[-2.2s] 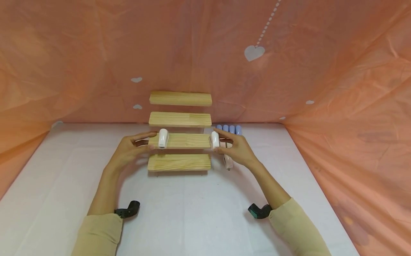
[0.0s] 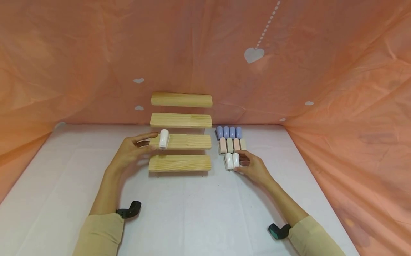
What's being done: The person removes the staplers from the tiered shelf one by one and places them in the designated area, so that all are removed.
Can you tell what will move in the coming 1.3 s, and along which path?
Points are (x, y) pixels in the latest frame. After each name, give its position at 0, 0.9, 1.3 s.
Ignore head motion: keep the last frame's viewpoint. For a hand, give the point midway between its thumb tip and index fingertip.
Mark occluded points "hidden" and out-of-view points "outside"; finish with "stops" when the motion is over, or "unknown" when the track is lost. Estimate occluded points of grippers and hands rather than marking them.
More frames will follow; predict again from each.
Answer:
right hand: (233, 160) (220, 148) (203, 143)

